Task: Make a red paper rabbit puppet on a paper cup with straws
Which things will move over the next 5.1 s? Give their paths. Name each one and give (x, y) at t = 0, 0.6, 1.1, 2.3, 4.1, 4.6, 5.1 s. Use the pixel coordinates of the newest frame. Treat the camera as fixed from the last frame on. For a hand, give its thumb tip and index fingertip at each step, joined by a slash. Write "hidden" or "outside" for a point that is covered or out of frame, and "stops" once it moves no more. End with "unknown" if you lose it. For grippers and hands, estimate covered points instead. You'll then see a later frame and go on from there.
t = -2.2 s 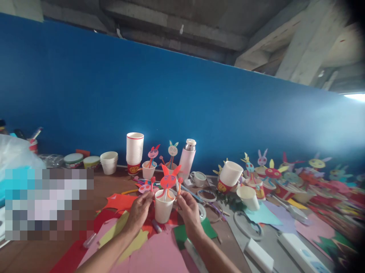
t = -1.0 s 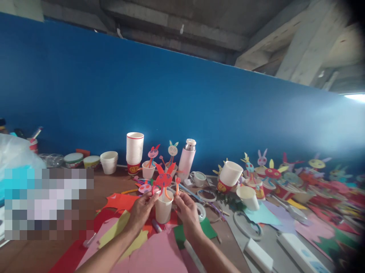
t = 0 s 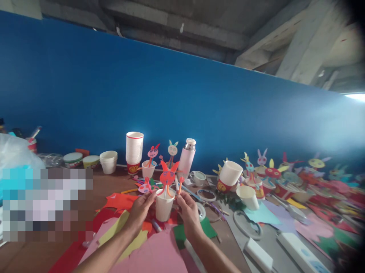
red rabbit puppet on a paper cup: (165, 197) (165, 196) (169, 195) (165, 189) hidden hidden (123, 170)
right hand: (178, 194)/(176, 194) (174, 199)/(173, 193) (172, 201)/(174, 191) (171, 199)/(174, 189) (168, 203)/(169, 198) stops

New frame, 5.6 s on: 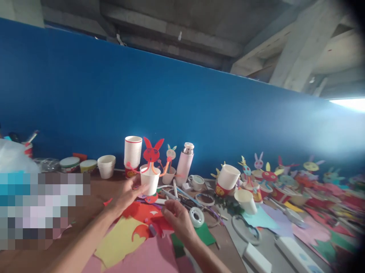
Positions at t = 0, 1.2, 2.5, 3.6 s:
red rabbit puppet on a paper cup: (150, 172) (168, 180) (157, 174) (157, 174)
left hand: (149, 184)/(150, 175) (147, 181)/(147, 179) (131, 173)/(132, 173) (104, 169)/(103, 173)
right hand: (164, 210)/(164, 206) (166, 197)/(171, 186) (159, 188)/(167, 179) unknown

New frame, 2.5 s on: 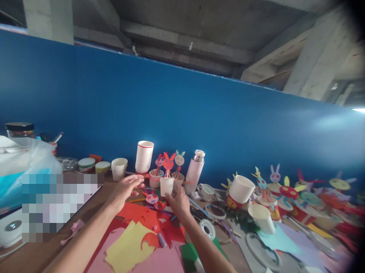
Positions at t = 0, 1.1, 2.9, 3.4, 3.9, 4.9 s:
white paper cup with holes: (119, 167) (119, 167) (124, 163) (122, 151) (156, 206) (171, 215)
left hand: (144, 178)/(144, 178) (118, 172)/(117, 175) (122, 164)/(122, 166) (120, 157)/(121, 157) (149, 214)/(154, 214) (162, 227)/(161, 197)

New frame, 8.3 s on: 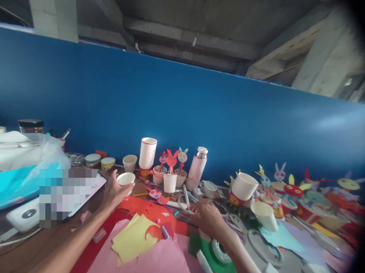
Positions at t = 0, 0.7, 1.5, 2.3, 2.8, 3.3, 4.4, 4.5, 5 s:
pink paper rabbit head: (155, 193) (155, 193) (149, 239) stops
black-handled scissors: (203, 223) (215, 226) stops
right hand: (195, 213)/(191, 210) (161, 209)/(157, 206) (170, 215)/(163, 218) (172, 204)/(167, 204) (172, 203)/(167, 199) (172, 203)/(167, 197) (175, 205)/(169, 201) (176, 205)/(170, 201) (177, 207)/(171, 201)

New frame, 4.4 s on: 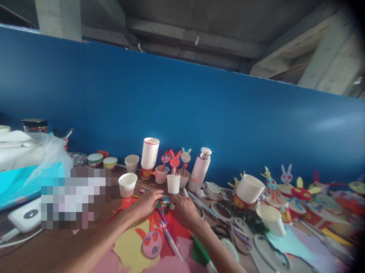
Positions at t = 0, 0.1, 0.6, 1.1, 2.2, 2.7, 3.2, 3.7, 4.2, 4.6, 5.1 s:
bunch of colored straws: (161, 193) (161, 193) (159, 196) (161, 196) (160, 195) (160, 195) (160, 196) (160, 197) (161, 199) (160, 200) (161, 207)
left hand: (159, 200)/(164, 203) (158, 199)/(165, 201) (154, 203)/(161, 207) (157, 207)/(164, 208) (160, 208)/(165, 208) (157, 203)/(161, 205) (151, 193)/(153, 199) (152, 198)/(155, 200) (151, 197)/(155, 195) (152, 204)/(155, 204) (153, 218)/(151, 224)
right hand: (178, 207)/(172, 203) (179, 207)/(172, 203) (180, 209)/(173, 202) (187, 209)/(180, 207) (181, 202)/(176, 200) (182, 202)/(177, 200) (178, 206)/(171, 202) (180, 211)/(173, 212) (185, 212)/(176, 213) (185, 210)/(178, 211) (183, 209)/(177, 206)

